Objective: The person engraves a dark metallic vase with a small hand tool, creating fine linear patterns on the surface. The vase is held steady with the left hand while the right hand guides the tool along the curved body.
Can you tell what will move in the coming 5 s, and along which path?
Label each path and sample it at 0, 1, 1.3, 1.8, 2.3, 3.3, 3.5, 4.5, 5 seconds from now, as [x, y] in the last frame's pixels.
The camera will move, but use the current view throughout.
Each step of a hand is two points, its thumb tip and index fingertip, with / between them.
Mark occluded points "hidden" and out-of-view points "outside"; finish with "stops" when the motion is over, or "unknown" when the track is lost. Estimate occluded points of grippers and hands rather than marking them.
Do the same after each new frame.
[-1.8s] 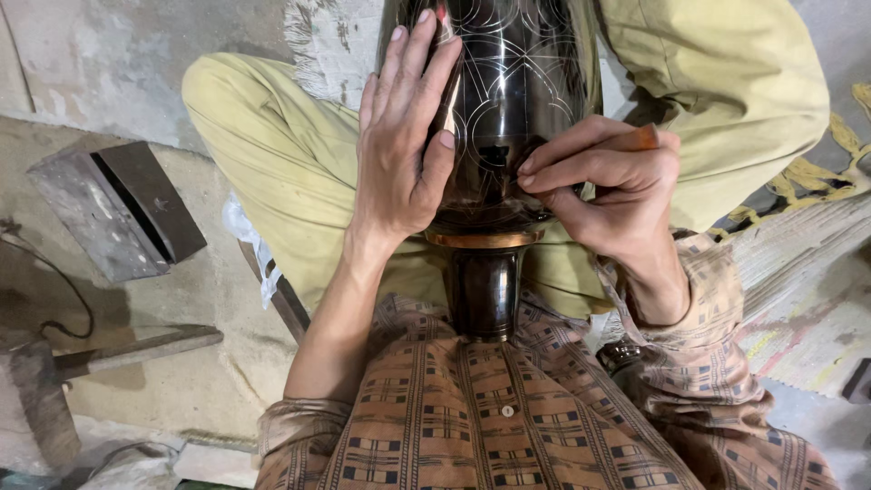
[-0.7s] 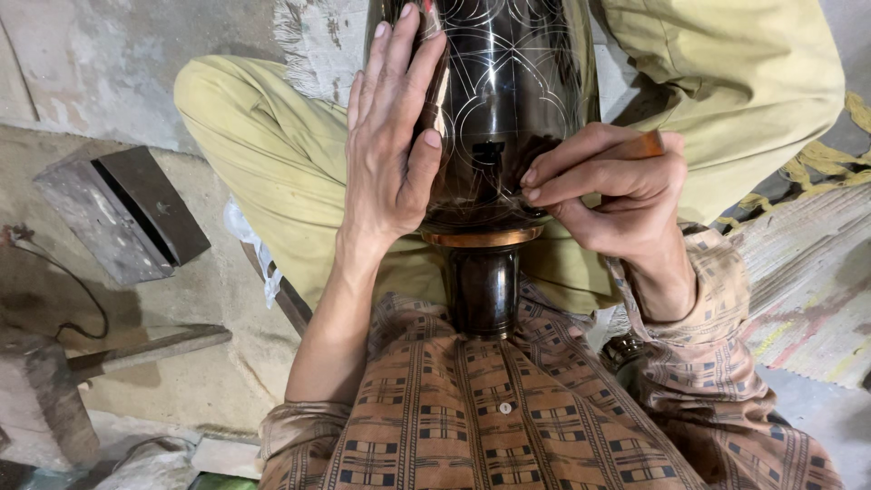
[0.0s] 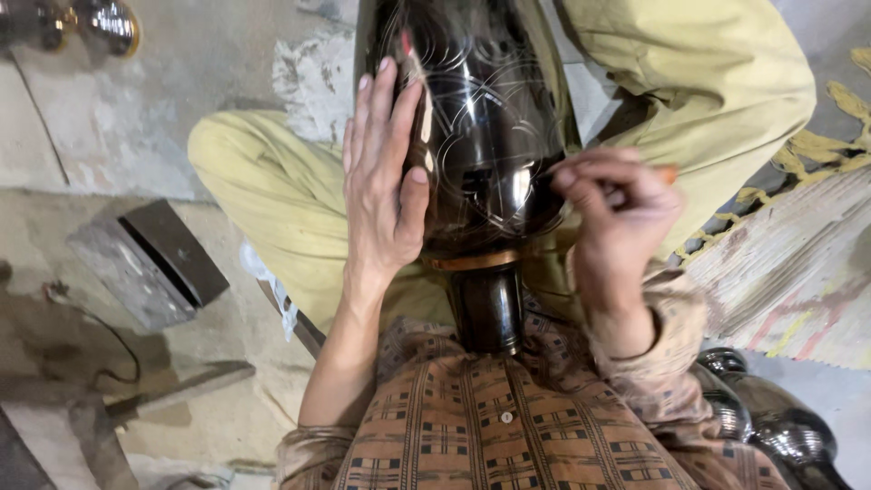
large dark engraved metal vase: [465, 122] [473, 110] [476, 106] stops
engraving tool with orange handle: [622, 174] [610, 196] [609, 200] [606, 206] [600, 215] [595, 225] [592, 228] [581, 241] [665, 155]
right hand: [568, 170]/[574, 172] [550, 184]/[561, 184] [548, 187]/[559, 189] [547, 189]/[557, 194] [539, 200]/[552, 206] [536, 206]/[546, 213] [532, 209]/[542, 218] [519, 216]/[530, 233] [644, 136]/[632, 134]

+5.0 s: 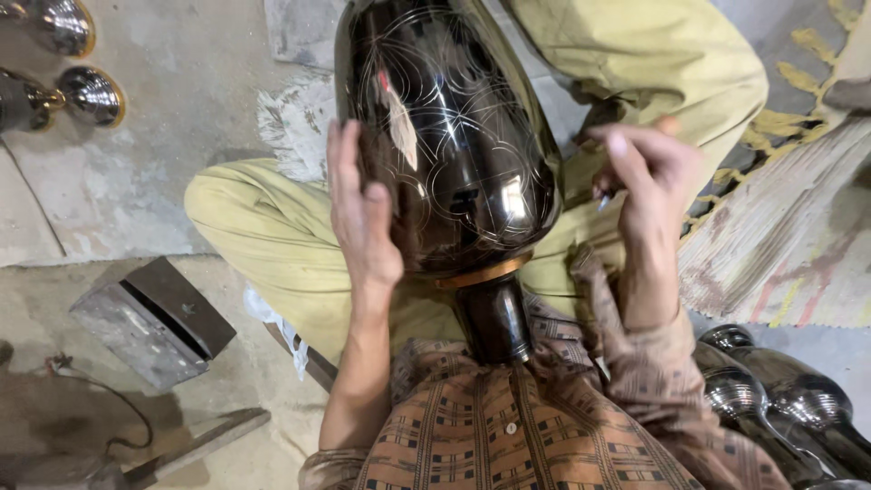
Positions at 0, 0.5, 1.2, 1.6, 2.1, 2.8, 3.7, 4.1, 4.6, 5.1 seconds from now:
large dark engraved metal vase: [446, 139] [440, 130] [438, 127] [398, 128] [386, 119] [386, 116] [385, 125] [384, 127] [380, 126] [378, 123]
engraving tool with orange handle: [636, 161] [589, 164] [604, 149] [524, 114] [524, 119] [516, 126] [502, 134] [497, 141] [494, 139] [490, 138]
left hand: [367, 184]/[344, 122] [345, 195]/[335, 135] [356, 197]/[344, 138] [347, 197]/[335, 131] [345, 194]/[332, 131] [350, 193]/[333, 130] [355, 196]/[341, 129] [358, 201]/[344, 132] [354, 199]/[340, 132] [351, 198]/[336, 129]
right hand: [613, 145]/[603, 143] [555, 150]/[557, 161] [540, 169]/[548, 128] [465, 127]/[471, 91] [464, 124]/[470, 105] [463, 129]/[457, 119] [448, 141]/[444, 130] [444, 145]/[439, 141] [440, 149]/[435, 144] [437, 149]/[432, 145]

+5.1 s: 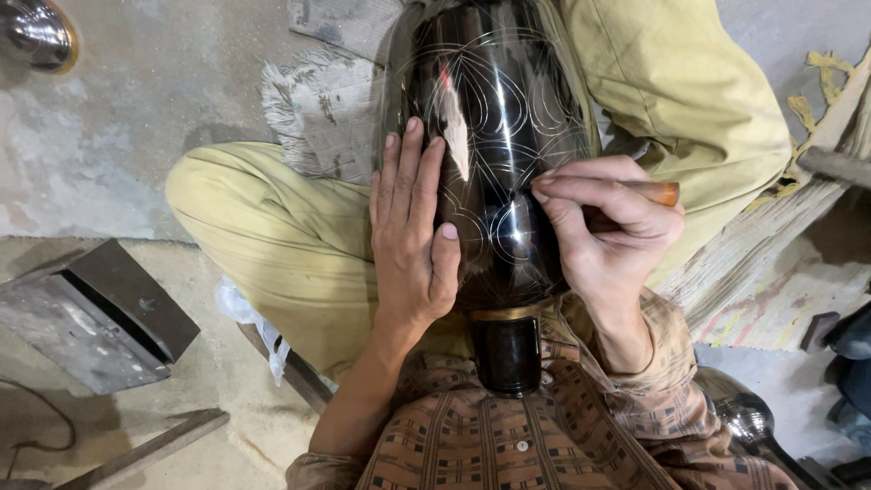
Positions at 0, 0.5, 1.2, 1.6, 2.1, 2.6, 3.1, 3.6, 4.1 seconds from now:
large dark engraved metal vase: [487, 147] [487, 147] [487, 147] [489, 150] [517, 152] [539, 144] stops
engraving tool with orange handle: [615, 189] [613, 189] [610, 187] [612, 194] [643, 123] [624, 107] [621, 116] [624, 119] [629, 126]
left hand: [444, 222]/[431, 142] [444, 220]/[432, 142] [445, 218]/[432, 140] [446, 221]/[434, 143] [460, 226]/[443, 144] [474, 226]/[452, 142] stops
right hand: [545, 186]/[549, 183] [542, 189]/[546, 189] [542, 191]/[543, 192] [543, 197]/[545, 201] [582, 147]/[588, 142] [568, 151]/[577, 144] [571, 154]/[576, 154] [574, 156]/[579, 154] [577, 158]/[585, 157]

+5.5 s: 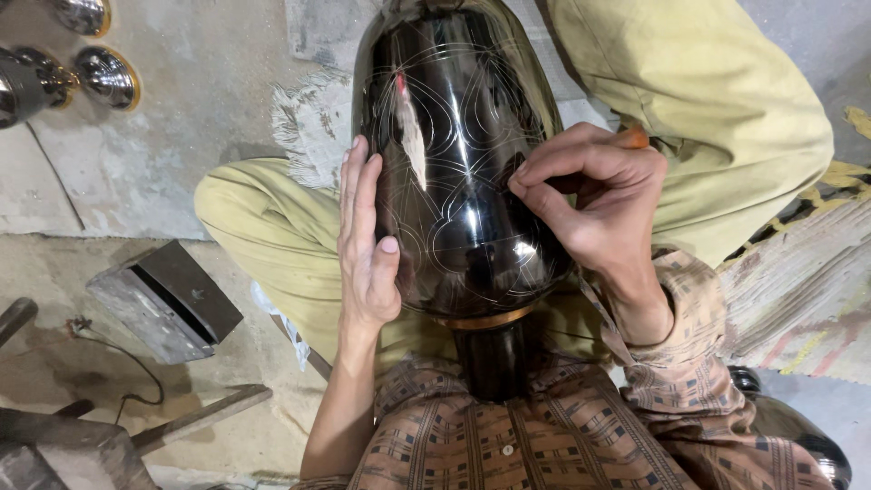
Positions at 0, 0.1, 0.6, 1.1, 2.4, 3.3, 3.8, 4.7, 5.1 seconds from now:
large dark engraved metal vase: [463, 152] [464, 156] [463, 154] [460, 153] [445, 170] [436, 182] [439, 183] [445, 186] [448, 187]
engraving tool with orange handle: [588, 157] [590, 166] [595, 174] [596, 181] [541, 256] [538, 257] [544, 254] [550, 253] [557, 254]
left hand: [388, 237]/[372, 154] [388, 238]/[371, 154] [387, 235]/[372, 153] [387, 235]/[370, 152] [370, 235]/[365, 149] [370, 232]/[361, 150] [376, 237]/[365, 151] [380, 238]/[372, 155] [382, 240]/[372, 157]
right hand: [533, 185]/[529, 178] [537, 188]/[529, 179] [534, 195]/[534, 186] [536, 196]/[536, 188] [484, 262]/[481, 265] [483, 257]/[475, 266] [498, 262]/[486, 272] [502, 263]/[489, 279] [511, 269]/[498, 282]

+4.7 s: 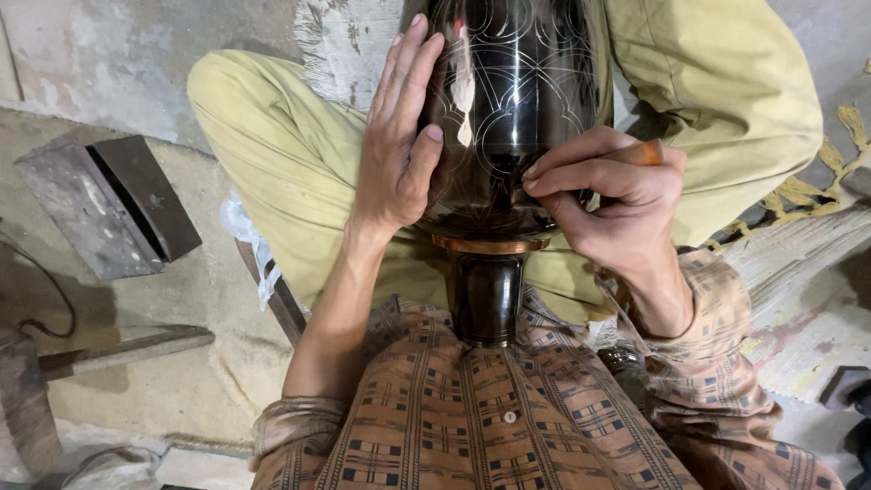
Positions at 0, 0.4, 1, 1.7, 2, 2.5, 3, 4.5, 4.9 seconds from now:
large dark engraved metal vase: [506, 90] [509, 92] [513, 97] [520, 105] [523, 99] [536, 94] stops
engraving tool with orange handle: [606, 165] [609, 168] [615, 179] [621, 188] [661, 181] [644, 205] [643, 207] [632, 228] [629, 235]
left hand: [430, 131]/[431, 49] [433, 132]/[431, 50] [435, 131]/[433, 50] [436, 136]/[436, 53] [436, 132]/[436, 49] [450, 123]/[445, 38] stops
right hand: [548, 178]/[538, 186] [554, 186]/[545, 192] [563, 195]/[555, 206] [573, 207]/[563, 214] [608, 173]/[619, 176] [585, 188]/[599, 190] [586, 189]/[596, 190] [577, 204]/[585, 209] [575, 208]/[584, 215]

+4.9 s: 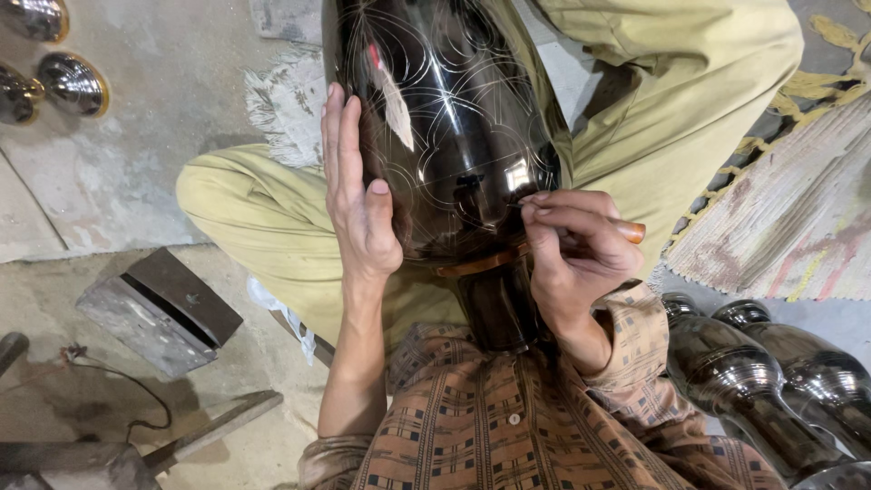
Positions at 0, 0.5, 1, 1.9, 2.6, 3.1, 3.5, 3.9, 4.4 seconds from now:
large dark engraved metal vase: [446, 120] [449, 120] [448, 121] [450, 118] [447, 100] [444, 103] [417, 102] [408, 94] [408, 92]
engraving tool with orange handle: [591, 220] [588, 229] [582, 237] [627, 200] [608, 132] [649, 100] [564, 84] [560, 81] [557, 93]
left hand: [373, 180]/[351, 99] [375, 179]/[354, 101] [379, 178]/[353, 99] [375, 181]/[356, 103] [339, 164]/[355, 114] [342, 174]/[323, 101] [373, 176]/[319, 108] [363, 174]/[317, 106] [365, 172]/[319, 103]
right hand: [528, 208]/[538, 214] [525, 215]/[533, 221] [518, 221]/[529, 229] [583, 188]/[581, 195] [567, 124]/[574, 104] [579, 119]/[604, 56] [494, 96]/[508, 48] [492, 88]/[499, 59] [494, 98]/[485, 84]

